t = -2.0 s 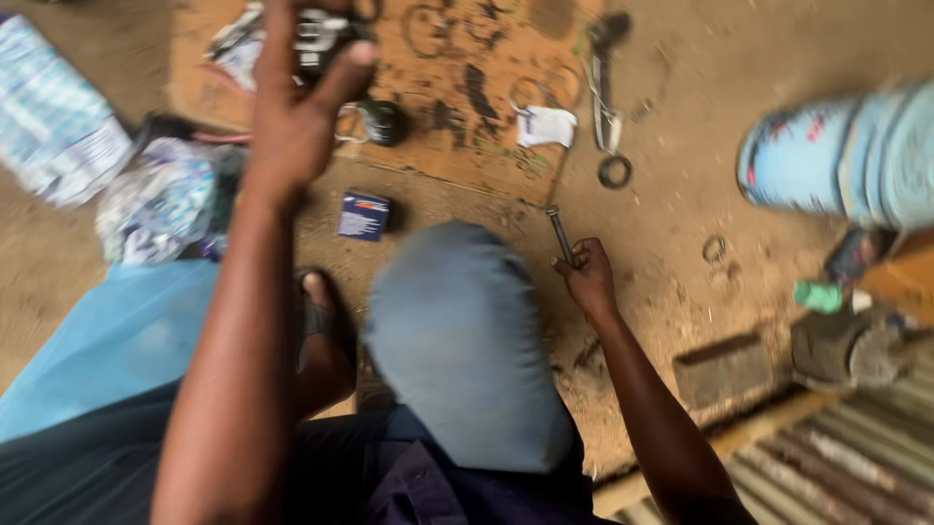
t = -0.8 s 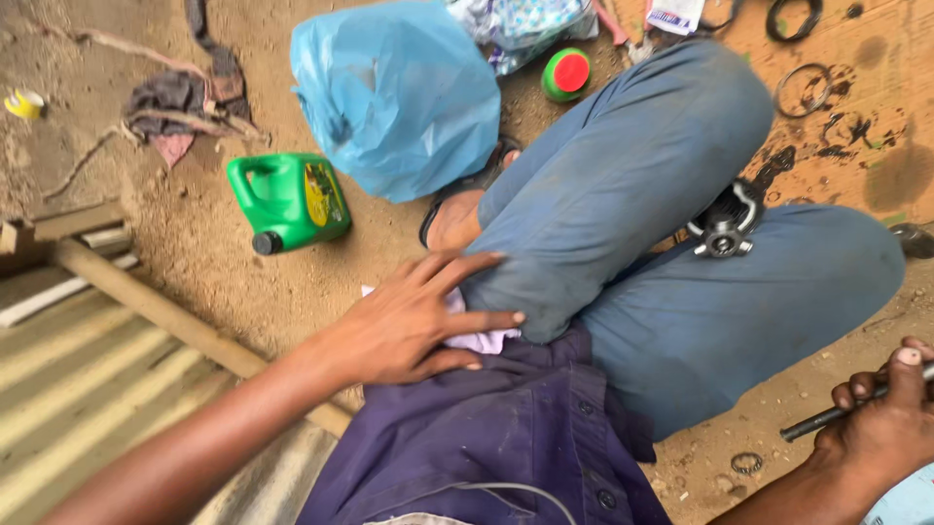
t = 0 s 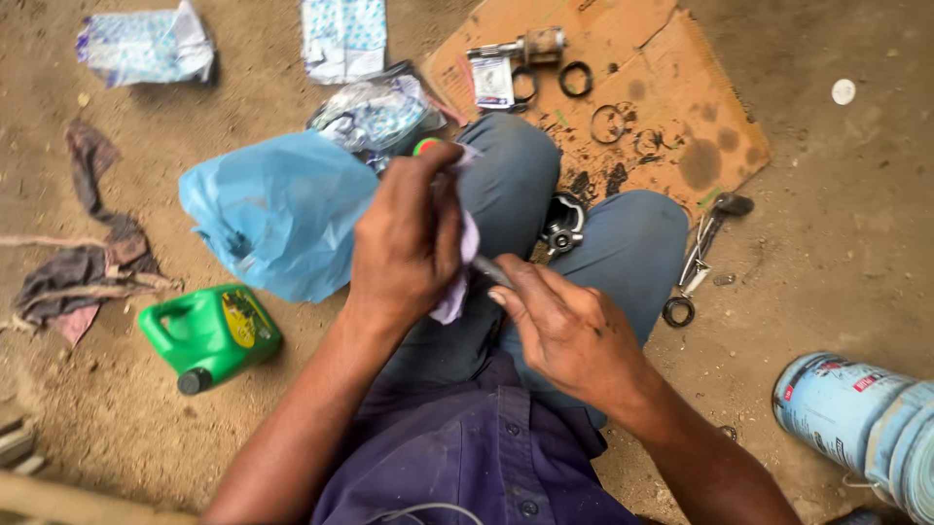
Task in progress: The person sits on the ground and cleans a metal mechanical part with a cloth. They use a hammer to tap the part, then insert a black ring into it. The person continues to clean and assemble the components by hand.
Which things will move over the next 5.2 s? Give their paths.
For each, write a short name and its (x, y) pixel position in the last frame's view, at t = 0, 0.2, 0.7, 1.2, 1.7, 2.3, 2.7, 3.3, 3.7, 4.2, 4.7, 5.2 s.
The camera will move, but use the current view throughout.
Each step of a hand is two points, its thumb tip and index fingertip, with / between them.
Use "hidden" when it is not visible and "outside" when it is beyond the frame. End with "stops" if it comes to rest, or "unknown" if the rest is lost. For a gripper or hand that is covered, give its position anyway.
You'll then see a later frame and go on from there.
long metal rod with flanged head: (493, 273) (516, 343) (530, 372) (598, 295) (486, 271) (550, 124) (854, 215) (666, 249) (730, 228) (642, 231) (751, 191) outside
lilac cloth: (455, 248) (474, 250) (477, 272) (335, 132) (458, 154) (551, 236) (565, 318) (532, 277) (526, 231) (533, 351) (507, 332) (439, 359)
left hand: (465, 194)/(460, 175) (493, 260)/(476, 240) (501, 277)/(471, 262) (336, 66)/(342, 94) (429, 129)/(477, 150) (564, 244)/(585, 229) (574, 308)/(562, 276) (562, 258)/(572, 245) (565, 225)/(586, 208) (546, 351)/(581, 351) (530, 363)/(524, 324) (567, 267)/(564, 160)
right hand: (503, 299)/(505, 265) (498, 327)/(487, 306) (520, 340)/(505, 344) (589, 305)/(576, 267) (523, 321)/(521, 272) (647, 214)/(580, 188) outside/(873, 215) (754, 188)/(704, 210) (810, 181)/(777, 184) (707, 179)/(675, 192) unknown

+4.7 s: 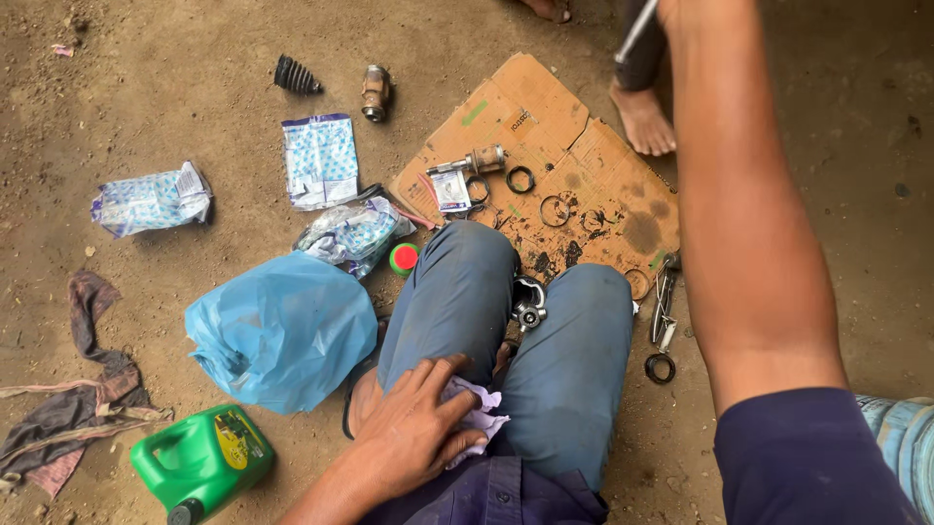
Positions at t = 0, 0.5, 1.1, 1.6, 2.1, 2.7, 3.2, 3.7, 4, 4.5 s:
long metal rod with flanged head: (632, 254) (732, 185) (719, 373) hidden hidden (527, 346) stops
lilac cloth: (470, 417) (404, 458) stops
steel hammer: hidden (672, 125) (487, 445) (509, 406) (601, 376) (700, 368) (646, 297) (647, 291) (634, 293) (620, 292)
axle shaft with tripod joint and black boots: (528, 303) (528, 303) (528, 303) (528, 303) (528, 303) (556, 195) (572, 249) stops
left hand: (485, 444)/(474, 407) (489, 350)/(467, 263) (422, 495)/(491, 436) (458, 469)/(505, 413) (523, 376)/(575, 294) (590, 217)/(586, 182) (589, 273)/(583, 237) (557, 264)/(587, 223) (563, 263)/(586, 233) (564, 263)/(587, 229)

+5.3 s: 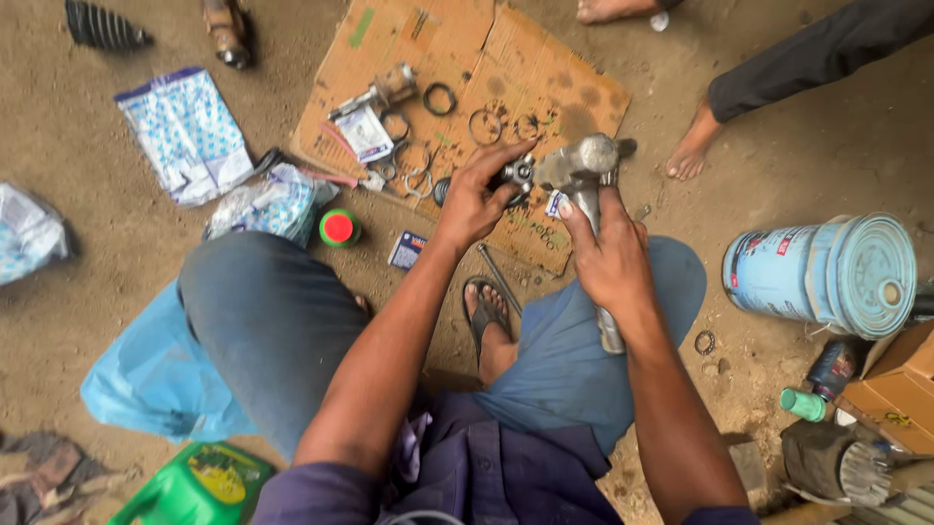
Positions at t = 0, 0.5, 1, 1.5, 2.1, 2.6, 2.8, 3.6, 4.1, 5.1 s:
long metal rod with flanged head: (501, 281) (501, 281) (501, 281) hidden hidden hidden hidden (790, 221) (322, 220) (495, 202)
steel hammer: (588, 204) (628, 220) (698, 288) (671, 257) (377, 203) (470, 385) (487, 364) (561, 371) (529, 353) (503, 398)
axle shaft with tripod joint and black boots: (515, 172) (514, 171) (517, 196) (550, 226) (521, 218) stops
left hand: (516, 194)/(531, 145) (514, 189)/(531, 144) (516, 186)/(539, 175) (551, 240)/(569, 195) (391, 184)/(406, 199) (482, 399)/(494, 346) (503, 390)/(541, 349) (571, 387)/(601, 354) (284, 171)/(325, 151) (589, 198)/(595, 175)
right hand: (568, 208)/(590, 193) (604, 229)/(612, 237) (679, 290)/(670, 281) (648, 264)/(643, 252) (613, 181)/(613, 175) (553, 253)/(554, 247) (551, 257)/(553, 251) (774, 223)/(794, 206) (520, 370)/(526, 330) (562, 368)/(526, 381)

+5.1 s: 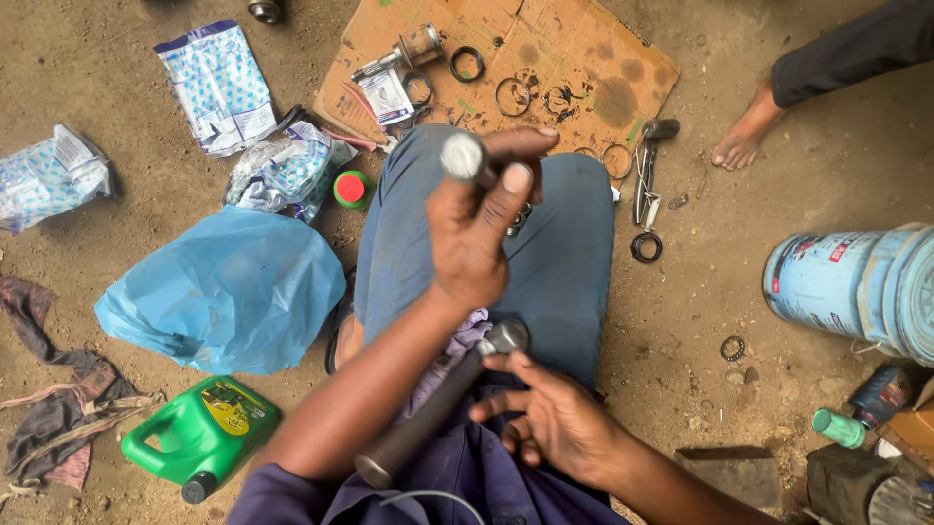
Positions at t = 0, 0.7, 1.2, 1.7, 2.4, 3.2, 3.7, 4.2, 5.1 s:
long metal rod with flanged head: (479, 178) (330, 177) (429, 391) (419, 334) (386, 335) (290, 315) (290, 274) (95, 226) (492, 206)
lilac cloth: (455, 350) (455, 350) (455, 350) (455, 350) (452, 342) (406, 353) (409, 318) (422, 252) (398, 314)
steel hammer: (460, 379) (505, 350) (634, 319) (634, 337) (678, 327) (694, 339) (685, 344) (590, 319) (473, 326)
left hand: (527, 174)/(543, 151) (288, 141)/(330, 104) (457, 405)/(483, 362) (451, 337)/(445, 316) (400, 358)/(408, 307) (340, 326)/(311, 307) (332, 308)/(304, 244) (65, 243)/outside (499, 215)/(515, 194)
right hand: (522, 357)/(489, 366) (498, 360)/(489, 325) (635, 387)/(643, 294) (636, 412)/(644, 322) (671, 406)/(677, 289) (648, 368)/(657, 343) (642, 365)/(651, 343) (559, 356)/(556, 314) (474, 356)/(486, 303)

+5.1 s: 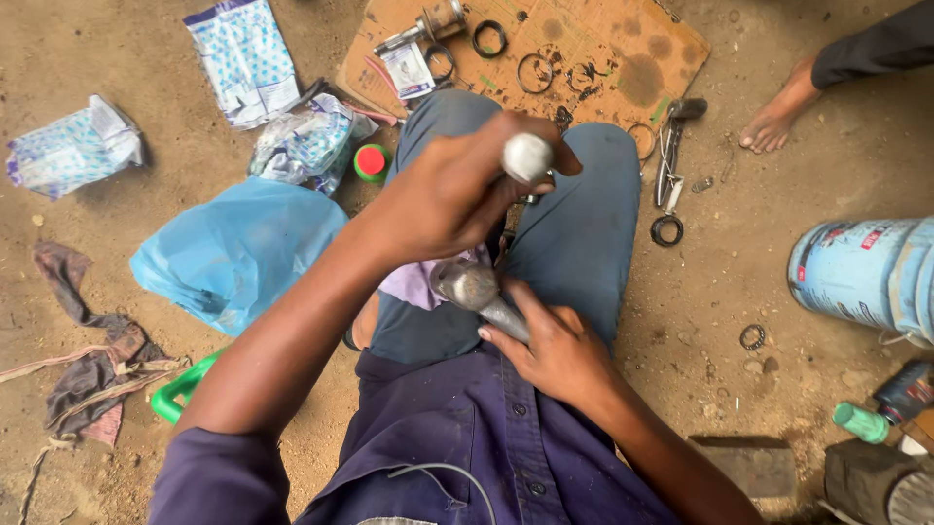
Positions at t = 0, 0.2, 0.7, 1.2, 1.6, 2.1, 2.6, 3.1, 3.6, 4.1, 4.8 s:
long metal rod with flanged head: (527, 169) (575, 189) (619, 220) (588, 203) (572, 241) (580, 208) (599, 252) (532, 239) (543, 284) (544, 263) (557, 248)
steel hammer: (489, 303) (569, 328) (868, 394) (884, 410) (898, 424) (824, 346) (747, 328) (848, 369) (768, 448) (920, 481) outside
left hand: (532, 180)/(553, 155) (551, 195)/(597, 164) (565, 213)/(637, 202) (551, 207)/(604, 188) (527, 245)/(592, 238) (550, 210)/(604, 189) (561, 227)/(627, 221) (508, 244)/(559, 232) (559, 318)/(606, 311) (560, 297)/(609, 285) (589, 274)/(630, 270)
right hand: (489, 334)/(503, 283) (556, 361)/(566, 332) (822, 372)/(838, 342) (870, 397)/(868, 352) (768, 395)/(784, 351) (755, 357)/(786, 321) (719, 359)/(750, 327) (792, 377)/(805, 339) (760, 405)/(763, 384) (846, 425)/(833, 408) outside

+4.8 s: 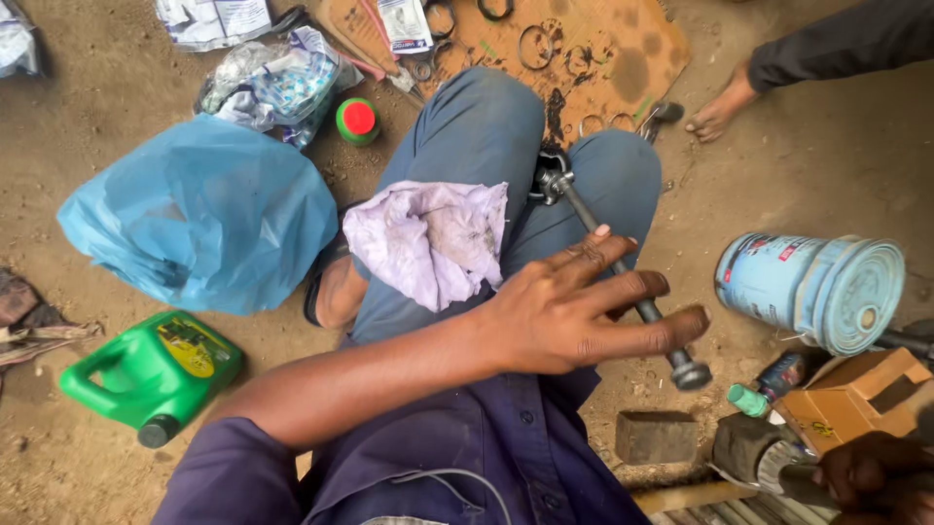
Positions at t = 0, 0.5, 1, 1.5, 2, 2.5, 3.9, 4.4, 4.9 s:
long metal rod with flanged head: (622, 273) (631, 253) (628, 306) (610, 288) (669, 349) (743, 311) (515, 5) (525, 9) (525, 9)
lilac cloth: (430, 239) (430, 239) (430, 239) (430, 239) (430, 239) (430, 239) (414, 206) (413, 208) (698, 177)
steel hammer: (832, 484) (857, 465) (886, 427) (887, 466) (870, 433) (738, 330) (529, 16) stops
left hand: (650, 303)/(712, 314) (653, 287)/(712, 293) (668, 344)/(741, 351) (635, 320)/(692, 325) (681, 388)/(749, 403) (527, 314)/(545, 252) (426, 216)/(402, 182) (416, 192)/(404, 207) (665, 330)/(697, 243)
right hand: (885, 495)/(852, 466) (869, 433)/(856, 423) (844, 428)/(833, 405) (825, 442)/(817, 413) (842, 442)/(815, 417) (700, 324)/(704, 313) (520, 20)/(518, 27) (600, 15)/(591, 4) (724, 177)/(724, 154)

